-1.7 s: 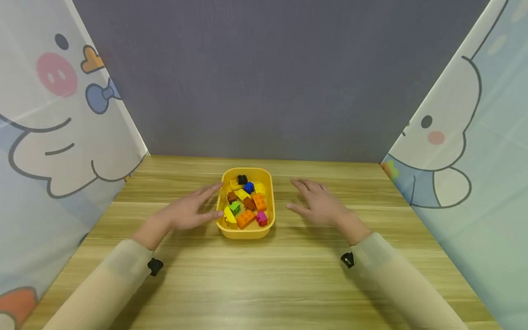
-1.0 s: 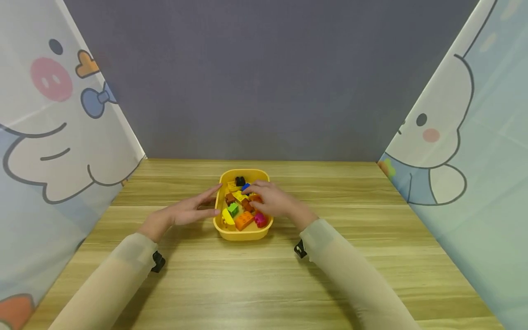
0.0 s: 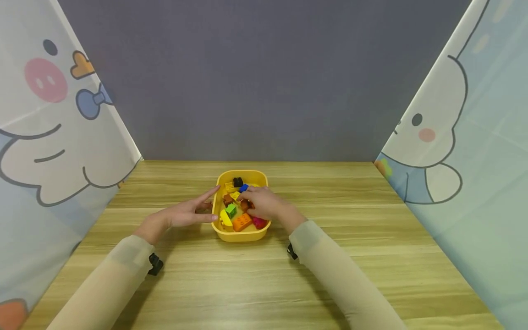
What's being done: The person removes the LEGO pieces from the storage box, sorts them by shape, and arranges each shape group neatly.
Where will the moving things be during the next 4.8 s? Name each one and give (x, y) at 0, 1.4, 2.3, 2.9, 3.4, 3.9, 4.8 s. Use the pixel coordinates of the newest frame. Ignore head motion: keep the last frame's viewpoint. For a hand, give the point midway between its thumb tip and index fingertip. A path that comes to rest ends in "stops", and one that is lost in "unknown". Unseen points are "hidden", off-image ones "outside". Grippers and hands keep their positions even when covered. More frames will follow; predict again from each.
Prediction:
brown square LEGO brick: (245, 205) (289, 183) (284, 191) stops
right hand: (239, 209) (288, 184) (282, 193) (281, 197) (283, 195) (275, 187) (226, 207)

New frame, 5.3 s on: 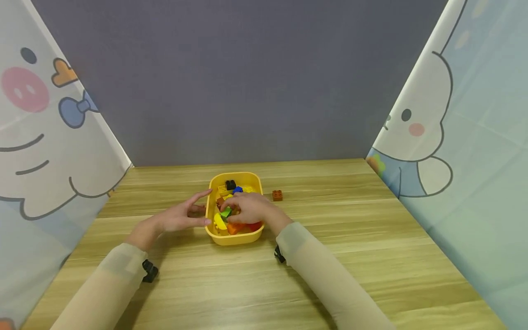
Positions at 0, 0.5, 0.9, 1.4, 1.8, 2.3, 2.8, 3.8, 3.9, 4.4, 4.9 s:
green square LEGO brick: (225, 214) (228, 214) (228, 211) (229, 205) (234, 197) (264, 186) (286, 185) (292, 193) stops
right hand: (220, 220) (224, 220) (223, 213) (222, 211) (227, 200) (258, 190) (281, 188) (291, 195) stops

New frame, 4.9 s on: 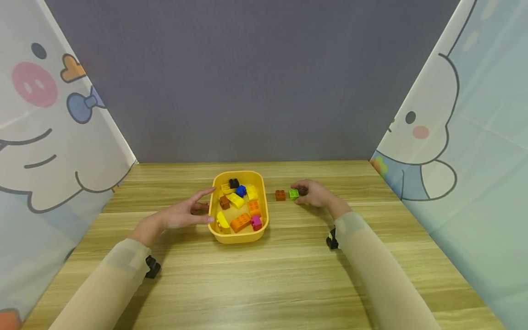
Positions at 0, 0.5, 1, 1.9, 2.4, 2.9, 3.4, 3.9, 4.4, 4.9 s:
brown square LEGO brick: (224, 203) (224, 203) (224, 203) (224, 203) (228, 205) (233, 208) (233, 207) (232, 205) (231, 201) (245, 192)
right hand: (293, 195) (292, 184) (255, 195) (223, 204) (224, 208) (226, 214) (229, 213) (227, 209) (226, 205) (240, 196)

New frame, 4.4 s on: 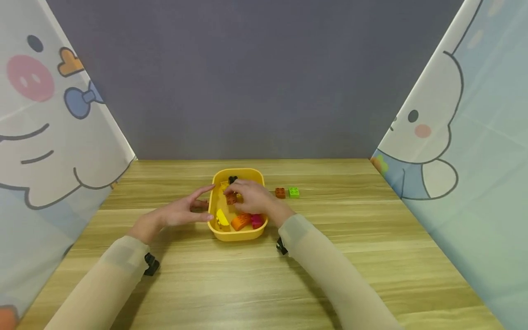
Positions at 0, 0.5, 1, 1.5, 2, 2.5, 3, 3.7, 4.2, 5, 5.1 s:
brown square LEGO brick: (231, 199) (244, 190) (277, 188) (304, 184) (309, 190) stops
right hand: (225, 203) (240, 194) (274, 192) (303, 186) (309, 192) (308, 194) (308, 194) (309, 189) (289, 187) (239, 186) (237, 185)

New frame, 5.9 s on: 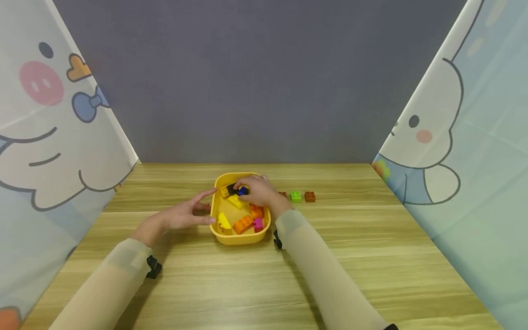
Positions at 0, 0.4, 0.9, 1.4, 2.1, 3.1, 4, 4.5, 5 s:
blue square LEGO brick: (243, 192) (242, 193) (237, 195) (237, 199) (240, 196) (254, 187) (301, 190) (326, 188) (325, 193)
right hand: (233, 196) (237, 195) (230, 198) (235, 202) (236, 201) (250, 191) (300, 193) (327, 190) (328, 196)

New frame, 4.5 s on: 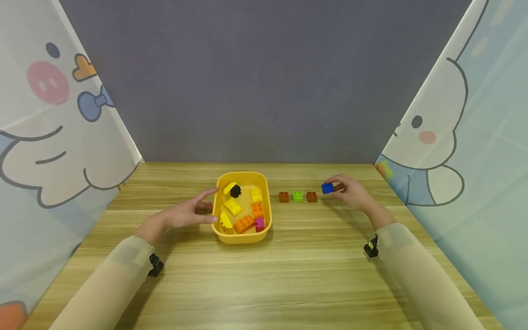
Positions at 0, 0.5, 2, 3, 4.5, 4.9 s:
right hand: (329, 190) (330, 196) (327, 187) (251, 195) (233, 198) (230, 200)

